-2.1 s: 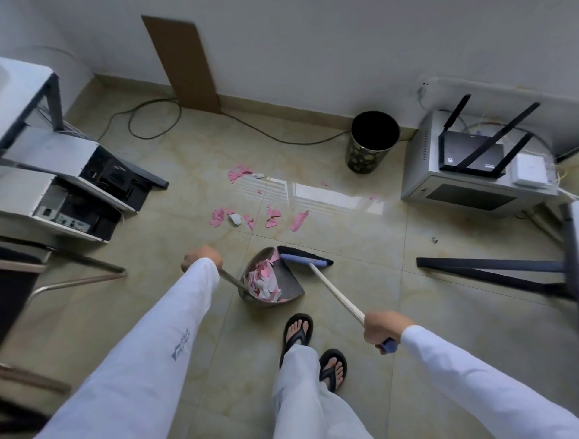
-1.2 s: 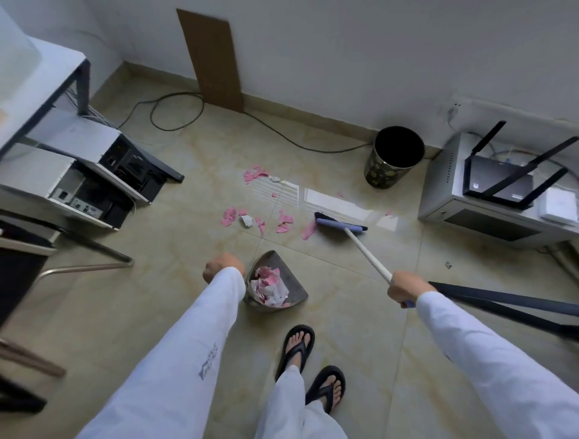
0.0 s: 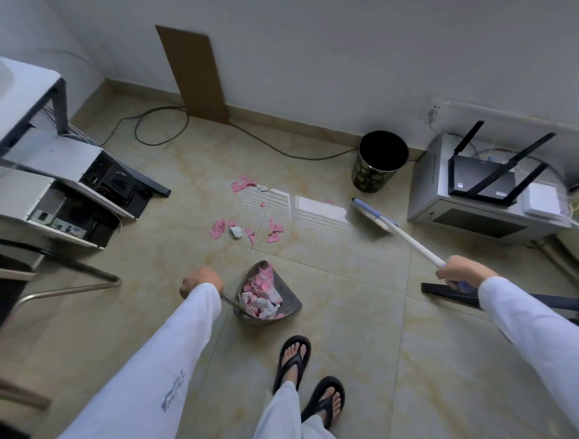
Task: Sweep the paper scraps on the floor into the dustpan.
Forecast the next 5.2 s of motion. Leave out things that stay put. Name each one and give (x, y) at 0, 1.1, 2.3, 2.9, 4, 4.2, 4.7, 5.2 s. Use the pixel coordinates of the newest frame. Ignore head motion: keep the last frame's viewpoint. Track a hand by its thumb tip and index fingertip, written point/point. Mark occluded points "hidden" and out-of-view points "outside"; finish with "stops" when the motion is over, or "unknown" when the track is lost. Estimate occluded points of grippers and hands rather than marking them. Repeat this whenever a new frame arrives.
broom with blue head and white handle: (403, 235) (393, 253) (335, 301) (310, 256) (301, 231) (291, 254) (287, 275) (280, 246)
gray long-handled dustpan: (267, 294) (271, 299) (266, 301) (241, 292) (228, 283) (226, 282) (227, 287) (213, 288)
left hand: (208, 288)/(209, 291) (210, 292)/(211, 296) (196, 297)/(199, 303) (177, 294)/(179, 297) (160, 283)/(165, 286) (163, 277)/(165, 281) (154, 291)/(155, 296) (141, 286)/(139, 291)
right hand: (444, 279)/(449, 283) (470, 308)/(474, 314) (441, 328)/(441, 329) (376, 286)/(372, 286) (352, 258)/(349, 264) (351, 288)/(347, 290) (373, 276)/(373, 275) (332, 272)/(332, 272)

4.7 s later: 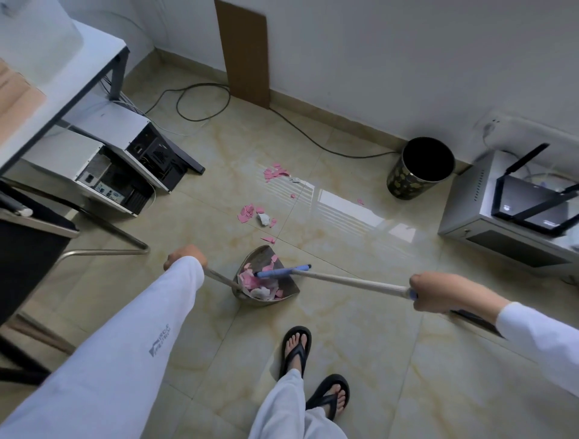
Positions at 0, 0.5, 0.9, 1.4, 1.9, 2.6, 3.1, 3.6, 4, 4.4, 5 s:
broom with blue head and white handle: (330, 279) (323, 247) (291, 288) (332, 248) (298, 284) (341, 294) (294, 301) (324, 236) (306, 243) (299, 265) (397, 183)
gray long-handled dustpan: (264, 278) (248, 275) (242, 274) (246, 274) (250, 276) (251, 299) (250, 300) (246, 280) (240, 259) (238, 253) (287, 243)
left hand: (197, 271)/(197, 276) (182, 264)/(179, 268) (178, 262)/(180, 266) (169, 275)/(173, 280) (179, 271)/(180, 274) (182, 286)/(182, 288) (174, 292)/(177, 295) (167, 271)/(166, 278) (173, 254)/(176, 257) (178, 241)/(179, 246) (219, 245)/(219, 252)
right hand: (423, 296)/(422, 295) (376, 283)/(373, 282) (369, 299)/(363, 301) (395, 273)/(392, 274) (373, 298)/(366, 294) (377, 345)/(380, 347) (344, 338)/(353, 335) (364, 276)/(369, 280) (354, 286)/(351, 288) (374, 275)/(377, 280) (459, 206)/(465, 211)

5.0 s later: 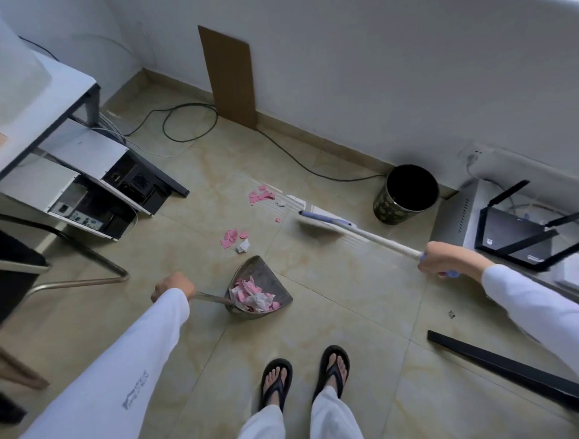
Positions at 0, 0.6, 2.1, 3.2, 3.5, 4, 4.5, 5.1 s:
broom with blue head and white handle: (366, 235) (354, 264) (238, 298) (211, 286) (227, 268) (233, 294) (206, 280) (213, 268)
gray long-handled dustpan: (258, 289) (277, 278) (187, 281) (169, 278) (168, 280) (169, 290) (169, 292) (142, 304)
left hand: (184, 295)/(184, 301) (207, 281)/(207, 286) (108, 276)/(113, 284) (107, 269)/(110, 272) (97, 276)/(100, 278) (93, 297)/(97, 298) (86, 302)/(90, 304) (56, 327)/(63, 333)
right hand: (428, 265)/(433, 271) (398, 315)/(405, 316) (311, 321)/(309, 323) (271, 303)/(273, 301) (302, 289)/(305, 289) (263, 345)/(264, 349) (258, 324)/(260, 321) (250, 302)/(254, 299)

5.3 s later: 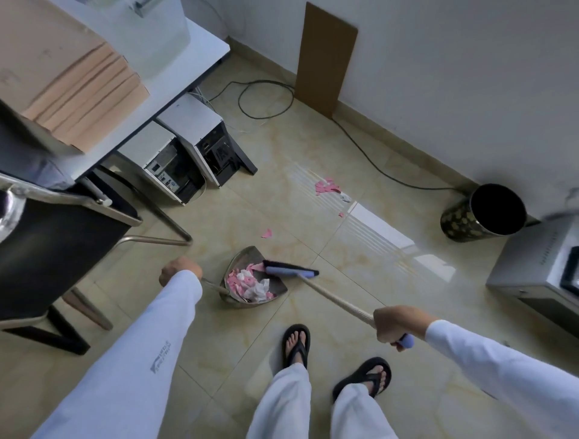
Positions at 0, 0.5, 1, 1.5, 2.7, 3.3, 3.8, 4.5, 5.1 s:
broom with blue head and white handle: (326, 293) (330, 266) (312, 273) (319, 271) (396, 232) (473, 186) (461, 211) (460, 156) (452, 179)
gray long-handled dustpan: (252, 279) (253, 280) (252, 279) (254, 279) (290, 260) (369, 217) (370, 214) (361, 205) (350, 210)
left hand: (187, 276)/(189, 281) (184, 275)/(187, 279) (183, 277)/(186, 280) (185, 274)/(187, 278) (218, 261)/(216, 268) (309, 209)/(308, 216) (311, 202)/(312, 209) (302, 200)/(304, 205) (285, 198)/(282, 206)
right hand: (388, 333)/(389, 341) (404, 292)/(407, 296) (363, 314)/(359, 307) (405, 297)/(402, 297) (464, 264)/(458, 268) (517, 219)/(516, 229) (527, 230)/(539, 231) (515, 183)/(515, 188) (536, 180)/(538, 184)

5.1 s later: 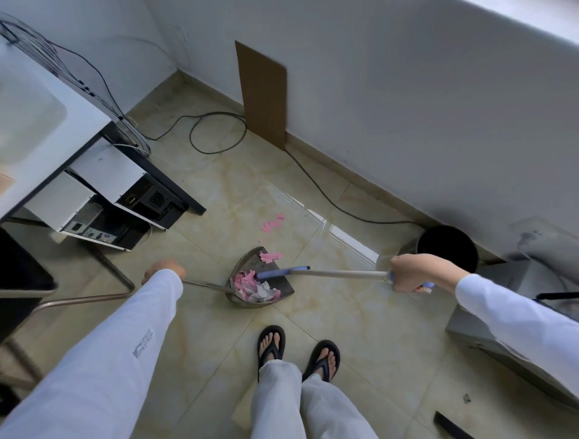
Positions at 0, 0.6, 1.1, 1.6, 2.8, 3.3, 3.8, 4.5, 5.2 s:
broom with blue head and white handle: (326, 273) (294, 271) (271, 274) (282, 231) (281, 217) (247, 265) (275, 227) (260, 247) (257, 264)
gray long-handled dustpan: (259, 279) (236, 272) (228, 272) (219, 255) (215, 249) (212, 250) (211, 253) (211, 253) (217, 255)
left hand: (176, 276)/(175, 284) (159, 273)/(162, 276) (153, 270)/(157, 275) (155, 248)/(159, 253) (166, 238)/(169, 241) (161, 237)/(165, 240) (155, 242)/(159, 245) (158, 243)/(162, 247) (159, 245)/(162, 249)
right hand: (411, 281)/(414, 286) (339, 317)/(338, 311) (338, 292)/(340, 295) (322, 264)/(322, 264) (313, 257)/(313, 258) (308, 282)/(312, 285) (319, 263)/(319, 261) (334, 268)/(332, 266) (290, 312)/(291, 314)

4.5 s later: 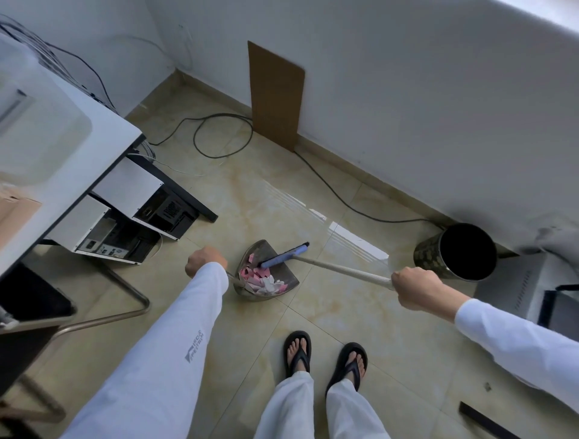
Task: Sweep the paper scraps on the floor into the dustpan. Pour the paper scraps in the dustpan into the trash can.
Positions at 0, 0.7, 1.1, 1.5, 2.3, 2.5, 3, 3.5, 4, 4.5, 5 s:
broom with blue head and white handle: (318, 263) (316, 280) (307, 295) (348, 284) outside outside outside outside outside outside outside
gray long-handled dustpan: (265, 272) (269, 273) (274, 275) (312, 288) (402, 320) (465, 355) (507, 403) (523, 388) outside outside outside
pink and white paper scraps: (261, 280) (261, 280) (261, 280) (289, 285) (359, 297) (400, 317) (435, 361) (444, 344) (478, 282) (508, 270) (528, 265)
right hand: (405, 283)/(398, 279) (361, 329)/(359, 331) (365, 325)/(367, 329) (405, 314)/(415, 321) outside outside outside outside outside outside outside

